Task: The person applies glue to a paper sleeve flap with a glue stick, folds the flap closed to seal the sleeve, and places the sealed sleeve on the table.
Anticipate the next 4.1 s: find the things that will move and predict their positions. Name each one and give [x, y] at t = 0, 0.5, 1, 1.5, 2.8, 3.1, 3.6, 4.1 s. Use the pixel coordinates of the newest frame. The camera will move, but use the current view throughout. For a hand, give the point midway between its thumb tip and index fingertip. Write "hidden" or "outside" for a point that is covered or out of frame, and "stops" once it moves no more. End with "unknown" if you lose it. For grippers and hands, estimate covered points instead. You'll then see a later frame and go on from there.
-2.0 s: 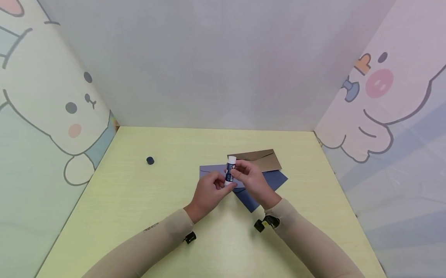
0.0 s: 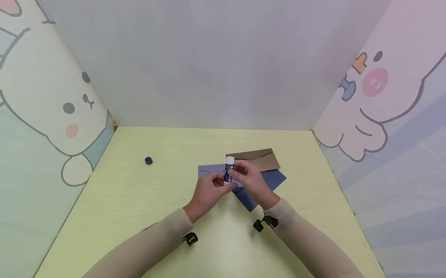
blue and white glue stick: [229, 171] [229, 172] [229, 172] [232, 173] [237, 176] stops
dark blue glue stick cap: [148, 161] [148, 161] [148, 161] [148, 161] [203, 161] [218, 167] [222, 172] [224, 175]
left hand: [231, 186] [233, 188] [232, 188] [220, 180] [203, 164] [220, 170] [223, 175] [225, 179]
right hand: [228, 170] [228, 170] [227, 170] [231, 171] [235, 175] [232, 175] [227, 178] [227, 180]

